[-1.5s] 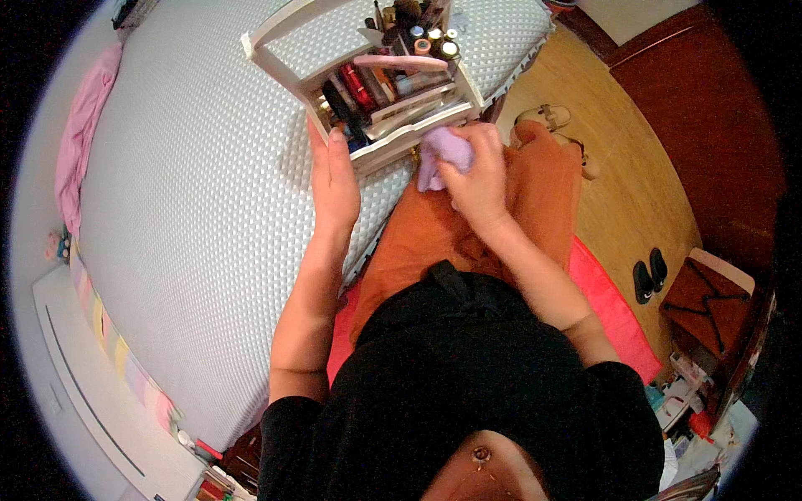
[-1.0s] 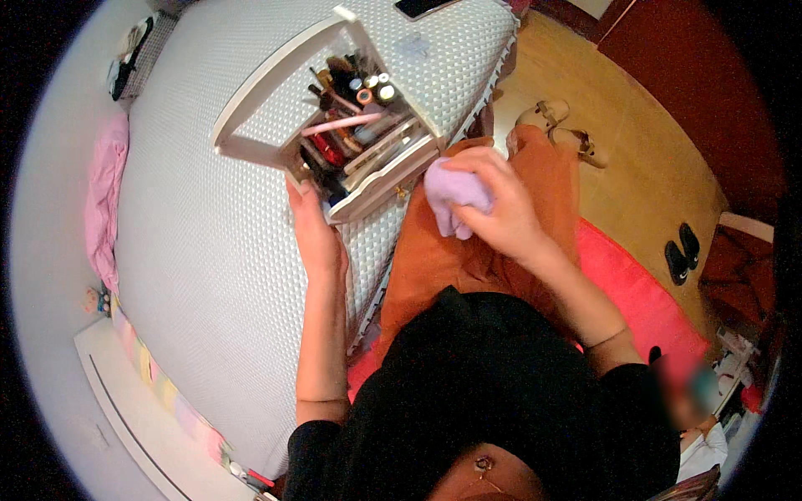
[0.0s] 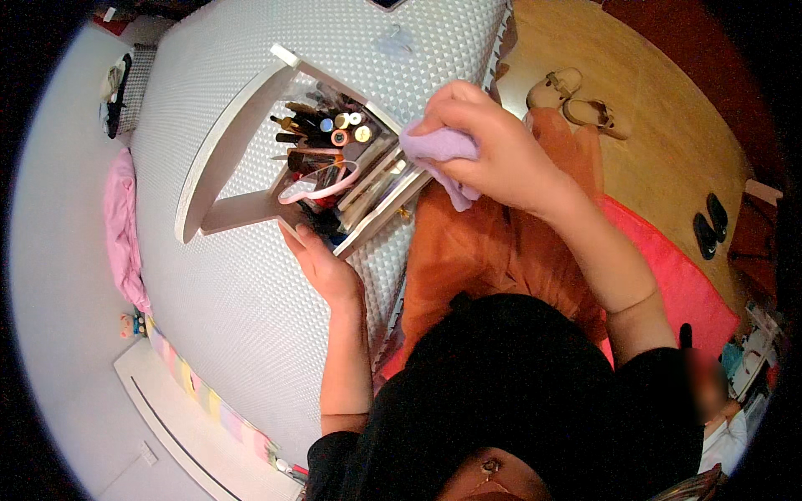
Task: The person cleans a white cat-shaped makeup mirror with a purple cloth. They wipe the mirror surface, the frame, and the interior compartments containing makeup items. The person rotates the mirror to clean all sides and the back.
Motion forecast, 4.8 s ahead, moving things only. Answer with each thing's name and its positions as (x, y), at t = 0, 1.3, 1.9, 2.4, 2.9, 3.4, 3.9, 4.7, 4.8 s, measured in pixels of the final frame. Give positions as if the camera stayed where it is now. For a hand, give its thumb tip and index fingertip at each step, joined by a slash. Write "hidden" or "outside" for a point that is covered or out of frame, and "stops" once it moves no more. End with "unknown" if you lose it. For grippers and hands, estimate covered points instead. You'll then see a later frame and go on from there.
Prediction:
white makeup organizer with mirror: (313, 157) (303, 190) (303, 211) (306, 206) (298, 210) stops
purple cloth: (441, 153) (402, 261) (406, 196) (403, 194) (326, 164) (347, 150) (386, 155) (375, 190) (397, 198)
left hand: (299, 227)/(284, 206) (258, 225)/(264, 205) (386, 288)/(374, 271) (389, 255)/(382, 234) (389, 252)/(386, 235) (390, 251)/(385, 234) (386, 259)/(381, 238) stops
right hand: (437, 152)/(419, 130) (396, 257)/(384, 217) (404, 202)/(390, 161) (400, 205)/(381, 170) (316, 192)/(290, 140) (326, 139)/(312, 96) (391, 177)/(376, 121) (383, 203)/(368, 156) (399, 206)/(392, 164)

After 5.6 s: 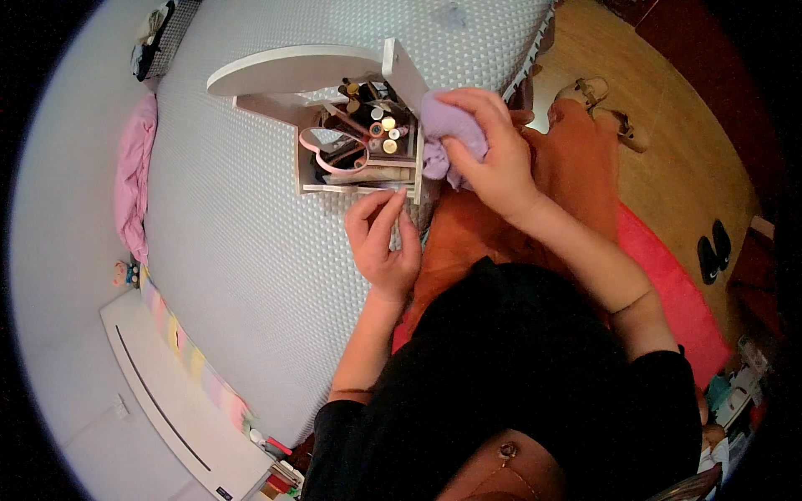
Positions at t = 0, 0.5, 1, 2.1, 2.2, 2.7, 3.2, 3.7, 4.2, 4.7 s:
white makeup organizer with mirror: (345, 123) (352, 120) (348, 131) (344, 136) (353, 138) (352, 128) (349, 137) (335, 137) (312, 146) (344, 143)
purple cloth: (451, 134) (478, 125) (454, 135) (418, 242) (431, 237) (444, 222) (411, 228) (333, 205) (275, 147) (337, 18)
left hand: (402, 211)/(402, 188) (348, 214)/(336, 201) (375, 189)/(362, 166) (294, 148)/(316, 125) (306, 153)/(312, 134) (336, 241)/(325, 215) (365, 231)/(347, 210) (367, 221)/(341, 187) (375, 218)/(352, 192) (374, 221)/(351, 190)
right hand: (453, 148)/(445, 106) (486, 130)/(461, 79) (459, 136)/(428, 92) (439, 251)/(405, 202) (447, 245)/(418, 194) (452, 238)/(418, 192) (418, 253)/(384, 252) (398, 238)/(313, 240) (331, 212)/(299, 206) (360, 7)/(299, 17)

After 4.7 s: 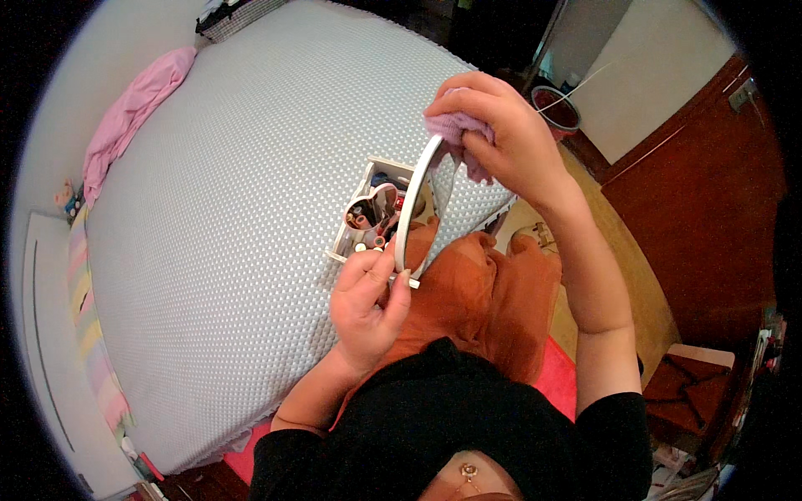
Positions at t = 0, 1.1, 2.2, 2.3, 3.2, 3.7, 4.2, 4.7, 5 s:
white makeup organizer with mirror: (401, 210) (405, 204) (392, 204) (392, 204) (393, 200) (379, 200) (372, 190) (318, 183) (320, 188)
purple cloth: (459, 130) (439, 231) (426, 208) (425, 210) (421, 277) (418, 277) (424, 266) (430, 241) (417, 180)
left hand: (402, 275)/(399, 246) (374, 271)/(371, 247) (352, 265)/(346, 232) (351, 264)/(344, 231) (319, 279)/(305, 243) (306, 229)/(326, 223) (314, 230)/(336, 224) (301, 244)/(315, 232) (313, 241)/(331, 228)
right hand: (472, 132)/(441, 114) (437, 240)/(445, 210) (423, 218)/(433, 197) (423, 219)/(432, 198) (417, 273)/(420, 249) (399, 294)/(429, 229) (416, 279)/(419, 216) (431, 253)/(425, 202) (413, 186)/(424, 156)

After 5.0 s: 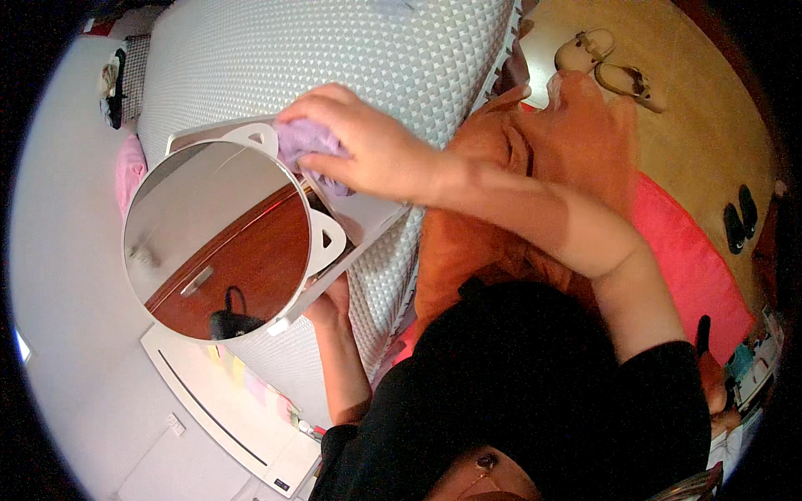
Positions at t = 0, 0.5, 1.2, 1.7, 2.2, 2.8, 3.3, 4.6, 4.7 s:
white makeup organizer with mirror: (244, 232) (245, 234) (268, 188) (310, 174) (313, 173) (263, 152) (286, 156) (293, 135) (292, 140)
purple cloth: (311, 148) (339, 165) (392, 214) (424, 247) (407, 239) (353, 53) (390, 50) (388, 233) (323, 269)
left hand: (283, 270)/(298, 231) (281, 280)/(297, 236) (297, 247)/(306, 218) (255, 181)/(272, 149) (252, 167)/(278, 142) (309, 241)/(314, 205) (330, 263)/(323, 221) (361, 205)/(290, 172) (363, 212)/(287, 174)
right hand: (314, 156)/(294, 113) (347, 170)/(335, 145) (377, 217)/(365, 186) (421, 244)/(414, 181) (398, 225)/(410, 180) (301, 44)/(297, 29) (370, 47)/(345, 13) (332, 257)/(324, 249) (340, 269)/(326, 262)

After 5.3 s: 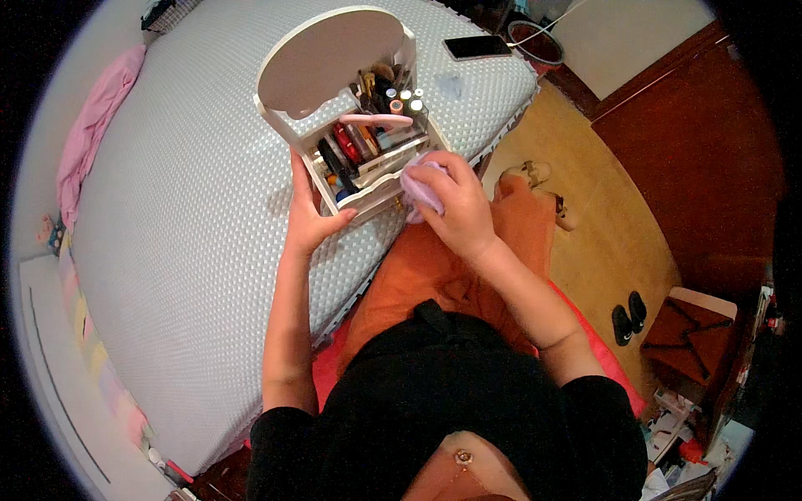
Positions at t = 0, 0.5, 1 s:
purple cloth: (422, 190) (348, 264) (345, 288)
left hand: (358, 212)/(295, 141) (341, 261)/(327, 225) (328, 274)/(344, 250)
right hand: (419, 200)/(413, 173) (391, 285)/(368, 241) (438, 100)/(442, 69)

